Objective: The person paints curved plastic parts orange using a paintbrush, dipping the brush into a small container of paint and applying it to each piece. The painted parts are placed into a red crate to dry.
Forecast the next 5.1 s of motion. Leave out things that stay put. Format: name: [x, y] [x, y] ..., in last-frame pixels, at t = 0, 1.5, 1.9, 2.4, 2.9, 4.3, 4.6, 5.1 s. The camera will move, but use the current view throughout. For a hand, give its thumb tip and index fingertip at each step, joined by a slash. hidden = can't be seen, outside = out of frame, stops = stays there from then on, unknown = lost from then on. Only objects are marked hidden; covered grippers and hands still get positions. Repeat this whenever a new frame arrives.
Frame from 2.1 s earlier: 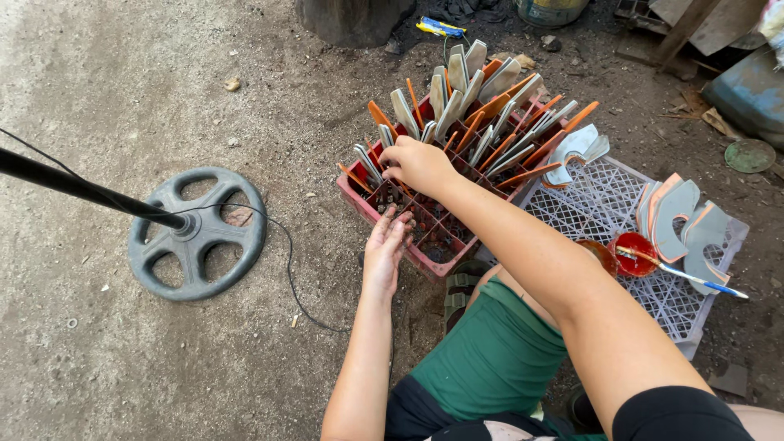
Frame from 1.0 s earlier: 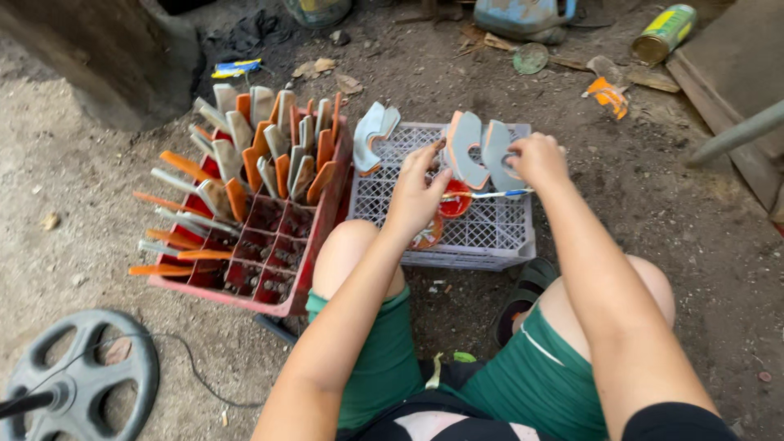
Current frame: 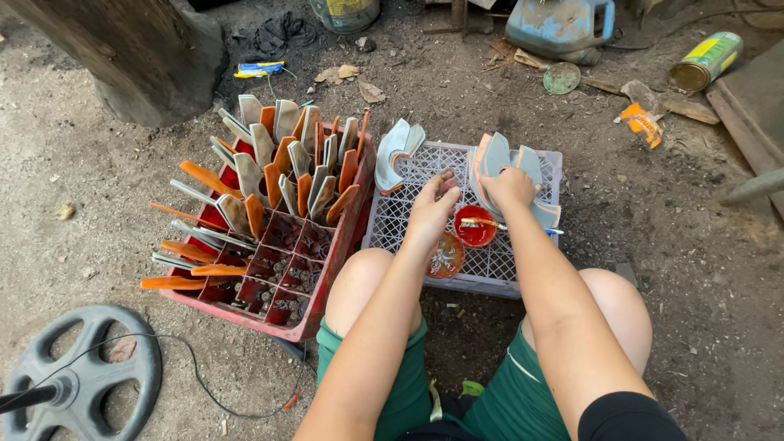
gray curved plastic piece: [495, 157] [523, 285] [500, 299] [461, 265] [457, 261] [460, 264] [476, 265] [446, 226]
orange and gray curved plastic piece: hidden [529, 281] [504, 297] [527, 274] [506, 264] [516, 277] [505, 287] [512, 292]
left hand: [456, 190]/[451, 173] [470, 230]/[468, 212] [506, 269]/[498, 262] [452, 221]/[452, 215] [438, 214]/[449, 211] [441, 216]/[451, 213] [447, 214]/[461, 207] [416, 187]/[415, 176]
right hand: [482, 180]/[499, 175] [512, 302]/[507, 303] [493, 303]/[483, 303] [516, 296]/[534, 297] [516, 286]/[530, 273] [510, 318]/[535, 277] [521, 312]/[532, 246] [457, 260]/[493, 184]

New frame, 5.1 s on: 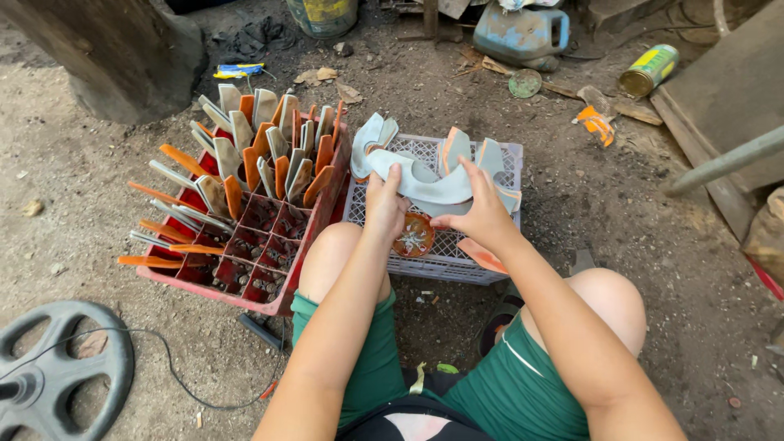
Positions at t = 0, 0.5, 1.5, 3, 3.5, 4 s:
gray curved plastic piece: [420, 186] [407, 180] [462, 196] [430, 164] [427, 163] [430, 172]
blue and white toothbrush: hidden hidden hidden [472, 202] [480, 205] [502, 166]
left hand: [394, 166]/[394, 157] [377, 161]/[391, 153] [460, 235]/[437, 181] [423, 205]/[415, 178] [420, 204]/[412, 182] [410, 206]/[415, 181]
right hand: [432, 226]/[462, 157] [421, 229]/[431, 198] [512, 148]/[489, 161] [470, 224]/[478, 212] [491, 212]/[482, 202] [505, 189]/[503, 168]

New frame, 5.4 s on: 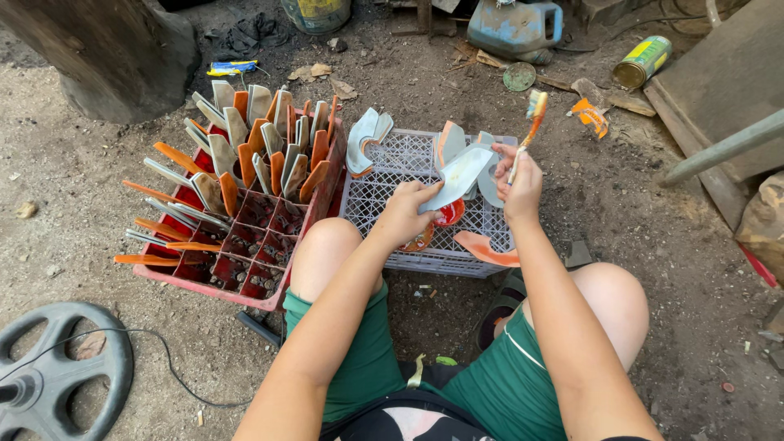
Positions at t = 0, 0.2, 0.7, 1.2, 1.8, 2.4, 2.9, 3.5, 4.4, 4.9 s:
gray curved plastic piece: [456, 179] [464, 183] [461, 183] [456, 181] [430, 164] [432, 168] [441, 172] [442, 181] [426, 164] [434, 169]
blue and white toothbrush: [527, 137] [528, 138] [506, 134] [493, 135] [463, 210] [473, 191] [481, 172] [453, 189] [454, 188] [449, 193]
left hand: [439, 218]/[442, 183] [442, 223]/[451, 188] [445, 220]/[447, 186] [440, 218]/[443, 187] [418, 205]/[416, 174] [413, 205]/[417, 175] [413, 208]/[424, 178] [414, 208]/[428, 183] [410, 202]/[404, 166] [410, 204]/[402, 160]
right hand: [523, 151]/[496, 147] [528, 147]/[494, 145] [505, 153]/[481, 151] [494, 156]/[477, 154] [462, 214]/[472, 209] [484, 202]/[483, 186] [485, 193]/[485, 184] [472, 196]/[471, 187] [467, 209]/[466, 198] [471, 206]/[459, 195]

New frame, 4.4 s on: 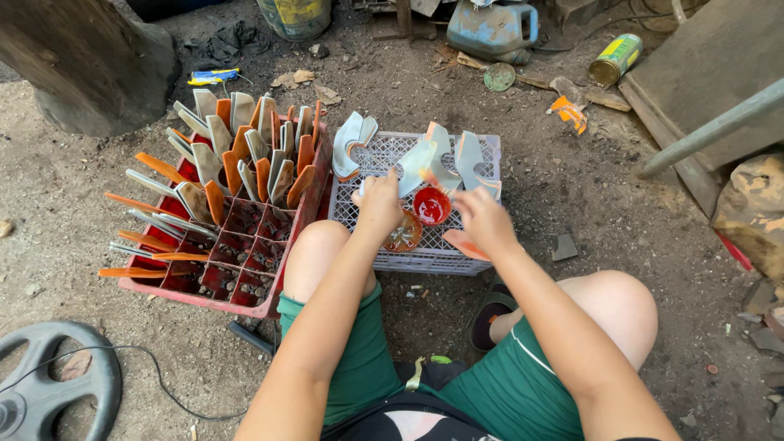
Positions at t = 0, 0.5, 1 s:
blue and white toothbrush: [442, 189] [438, 194] [455, 172]
right hand: [456, 208]/[455, 198] [460, 206]/[448, 195] [466, 187]/[465, 180]

